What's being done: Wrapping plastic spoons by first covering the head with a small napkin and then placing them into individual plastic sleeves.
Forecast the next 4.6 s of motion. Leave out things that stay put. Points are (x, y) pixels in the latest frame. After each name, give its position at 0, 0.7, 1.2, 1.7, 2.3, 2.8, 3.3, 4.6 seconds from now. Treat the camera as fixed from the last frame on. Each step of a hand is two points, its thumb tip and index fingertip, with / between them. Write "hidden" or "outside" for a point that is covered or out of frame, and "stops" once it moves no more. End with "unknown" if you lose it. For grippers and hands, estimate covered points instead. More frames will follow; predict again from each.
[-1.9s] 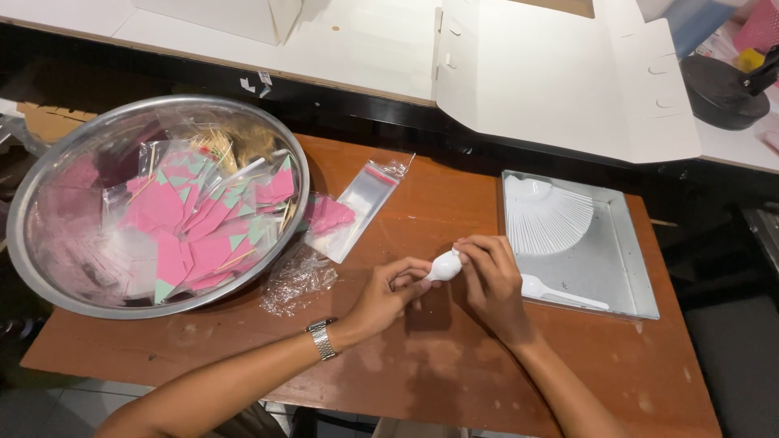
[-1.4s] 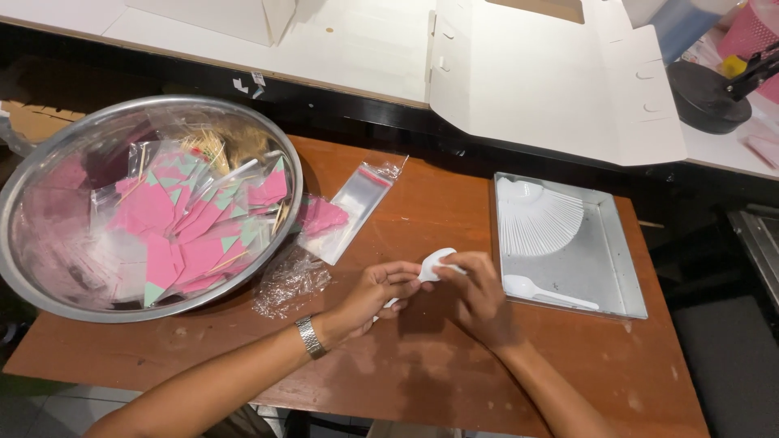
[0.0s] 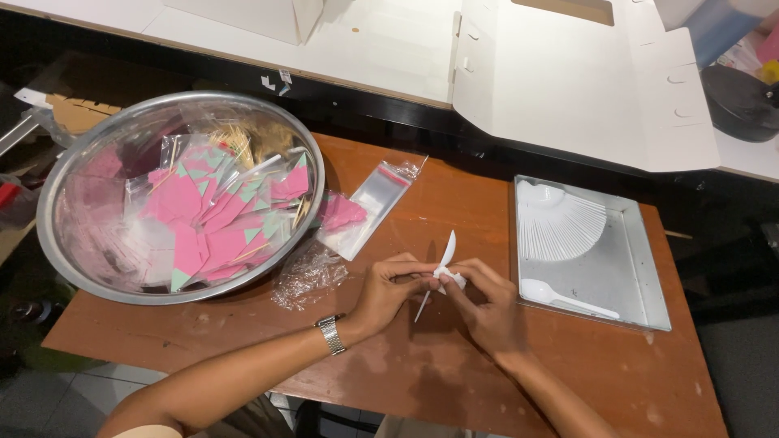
white plastic spoon: (437, 273) (437, 284) (433, 269) (410, 264) (429, 279) (440, 273) (461, 276) (573, 284)
small white napkin: (452, 277) (449, 290) (440, 300) (437, 305) (449, 281) (445, 285) (481, 291) (614, 290)
left hand: (438, 281)/(439, 264) (436, 292)/(439, 277) (424, 275)/(426, 269) (423, 268)/(421, 263) (439, 286)/(431, 280) (429, 278)/(425, 276) (448, 293)/(441, 278) (440, 294)/(442, 279)
right hand: (439, 277)/(437, 276) (442, 284)/(446, 298) (430, 298)/(430, 302) (425, 302)/(432, 309) (446, 281)/(442, 275) (449, 287)/(440, 283) (451, 285)/(445, 273) (582, 294)/(572, 293)

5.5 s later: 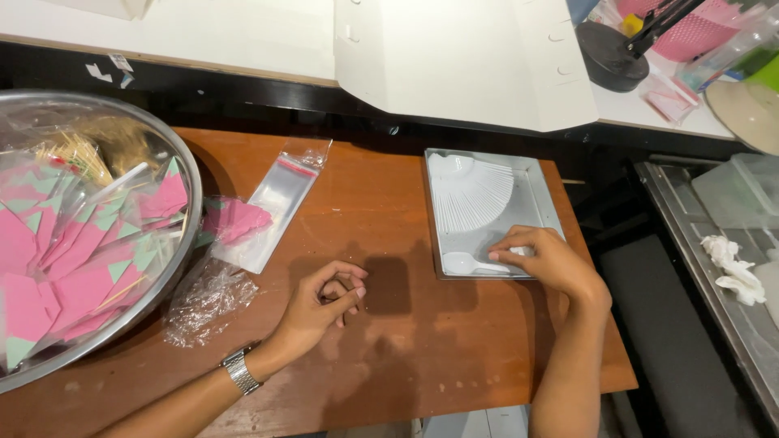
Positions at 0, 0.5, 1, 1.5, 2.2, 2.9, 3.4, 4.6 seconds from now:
white plastic spoon: (119, 183) (119, 183) (119, 183) (104, 150) (52, 40) (317, 249) (327, 260) (345, 251)
small white napkin: (519, 252) (419, 246) (392, 259) (370, 294) (374, 293) (388, 263) (370, 260) (362, 245)
left hand: (361, 295)/(363, 278) (373, 311)/(372, 309) (363, 358)/(370, 353) (97, 178)/(101, 201) (29, 37)/(15, 58) (329, 264)/(317, 276) (325, 264)/(343, 263) (345, 290)/(340, 261)
right hand: (491, 260)/(488, 259) (397, 267)/(389, 255) (399, 262)/(391, 255) (377, 298)/(364, 297) (379, 295)/(366, 293) (389, 269)/(379, 255) (378, 278)/(366, 245) (357, 254)/(362, 234)

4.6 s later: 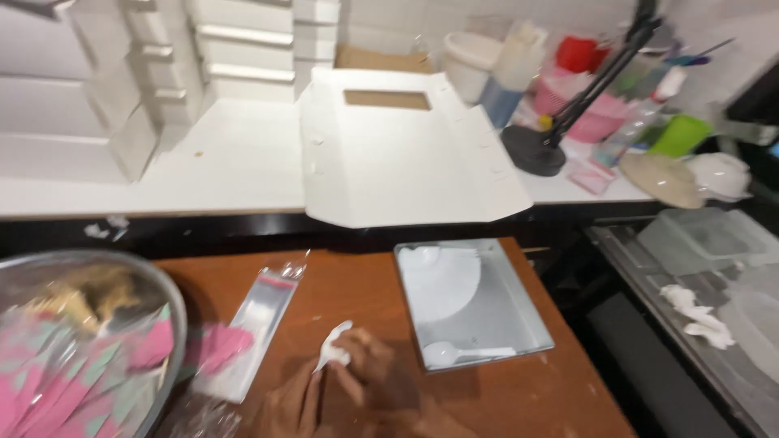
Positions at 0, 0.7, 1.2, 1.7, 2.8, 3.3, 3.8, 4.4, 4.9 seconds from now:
white plastic spoon: (321, 361) (300, 378) (310, 371) hidden (290, 352) (305, 367) (307, 361) (306, 357) (298, 364)
small white napkin: (337, 354) (331, 344) (325, 346) (328, 352) (326, 344) (322, 342) (349, 314) (324, 357) (313, 362)
left hand: (326, 403)/(318, 373) (310, 378)/(319, 385) (311, 382)/(324, 368) unknown
right hand: (333, 364)/(335, 343) (335, 347)/(333, 339) (334, 361)/(324, 347) (328, 357)/(326, 351) (337, 349)/(327, 333) (338, 336)/(319, 335) (356, 320)/(349, 316) (317, 358)/(315, 347) (311, 366)/(303, 352)

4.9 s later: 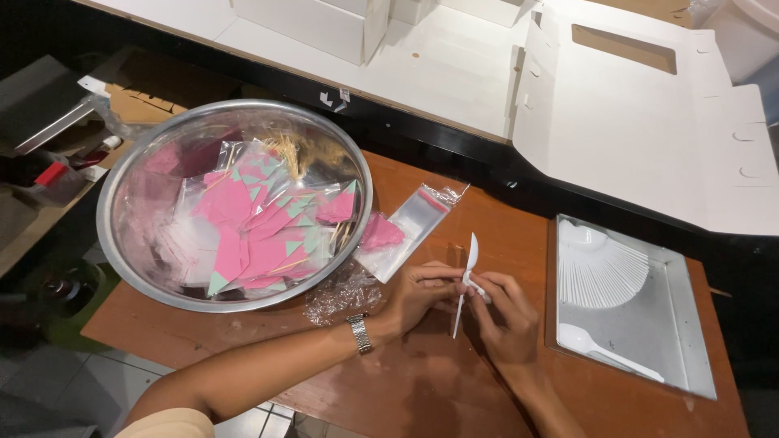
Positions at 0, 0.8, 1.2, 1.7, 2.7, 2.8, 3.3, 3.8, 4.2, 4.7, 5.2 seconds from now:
white plastic spoon: (465, 283) (456, 273) (468, 281) (459, 269) (535, 293) (587, 290) (615, 343) (611, 345) (613, 347) (618, 364) (618, 364)
small white napkin: (476, 288) (462, 313) (500, 284) (451, 302) (551, 303) (613, 304) (650, 343) (644, 344) (646, 342) (554, 273) (493, 305)
left hand: (465, 287)/(468, 275) (450, 271)/(453, 261) (472, 281)/(463, 275) (457, 265)/(457, 267) (474, 308)/(477, 293) (473, 306)/(478, 290) (469, 307)/(474, 298) (470, 307)/(473, 298) (469, 308)/(474, 299) (485, 324)/(488, 318) (425, 244)/(404, 244)
right hand: (472, 291)/(471, 276) (466, 319)/(457, 308) (494, 289)/(492, 277) (460, 310)/(451, 301) (523, 297)/(519, 290) (570, 300)/(566, 290) (620, 350)/(614, 347) (615, 359)/(608, 348) (608, 349)/(604, 346) (576, 295)/(553, 259) (499, 303)/(486, 295)

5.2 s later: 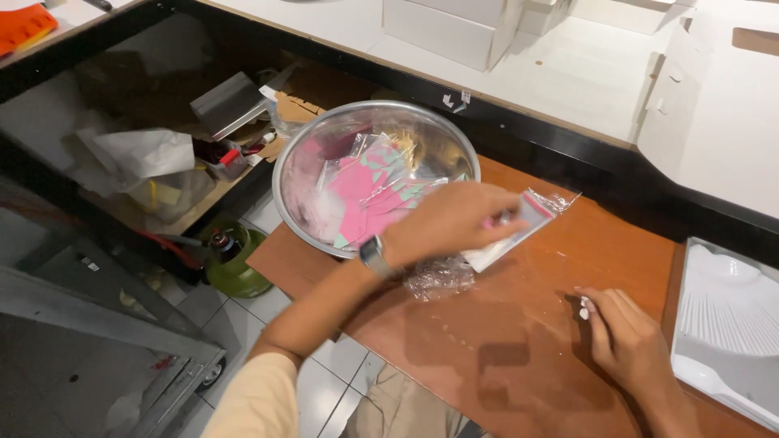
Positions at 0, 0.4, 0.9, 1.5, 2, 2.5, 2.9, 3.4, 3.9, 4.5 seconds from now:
white plastic spoon: hidden hidden hidden hidden hidden hidden hidden hidden (416, 104) (538, 250)
small white napkin: (585, 307) (566, 316) (561, 313) (563, 310) (561, 309) (559, 310) (559, 312) (558, 312) (576, 303) (601, 272)
bagged pink paper flags: (369, 197) (375, 209) (374, 212) (378, 214) (388, 217) (383, 219) (377, 213) (389, 213) stops
left hand: (519, 226)/(498, 225) (387, 184)/(356, 155) (387, 188)/(366, 175) (385, 186)/(370, 176) (393, 172)/(375, 189) (373, 185)/(346, 186) (355, 170)/(347, 175) (369, 170)/(359, 155) (417, 109)/(420, 63) (549, 250)/(550, 260)
right hand: (592, 305)/(579, 295) (570, 313)/(558, 305) (565, 311)/(554, 301) (568, 306)/(555, 300) (566, 307)/(556, 301) (563, 308)/(554, 304) (562, 310)/(553, 307) (559, 312)/(549, 305) (568, 303)/(567, 295) (600, 283)/(605, 275)

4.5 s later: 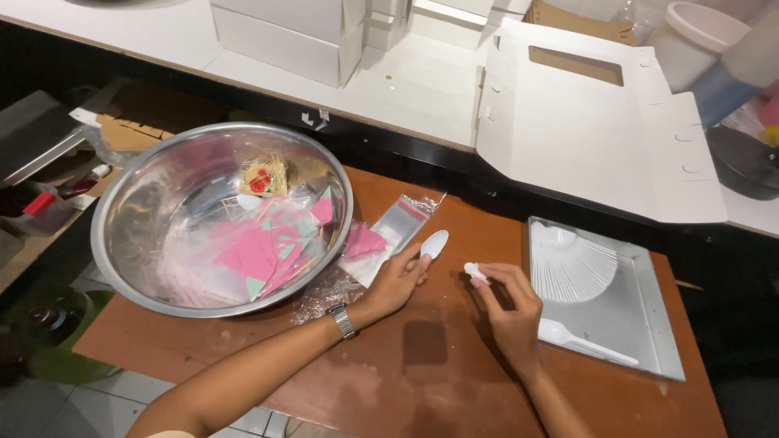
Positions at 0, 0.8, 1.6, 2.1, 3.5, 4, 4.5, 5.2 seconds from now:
white plastic spoon: (422, 259) (451, 296) (452, 294) (449, 291) (441, 293) (448, 295) (450, 286) (450, 278)
small white napkin: (476, 271) (470, 297) (481, 283) (484, 276) (463, 280) (479, 269) (468, 276) (479, 264)
left hand: (432, 258)/(434, 265) (450, 304)/(441, 309) (449, 302)/(440, 311) (450, 299)/(443, 307) (445, 296)/(448, 302) (444, 294)/(454, 291) (448, 286)/(451, 295) (448, 282)/(458, 283)
right hand: (477, 281)/(479, 274) (471, 289)/(471, 293) (477, 283)/(478, 286) (482, 278)/(481, 285) (464, 292)/(461, 278) (470, 284)/(464, 274) (485, 282)/(465, 283) (480, 275)/(479, 268)

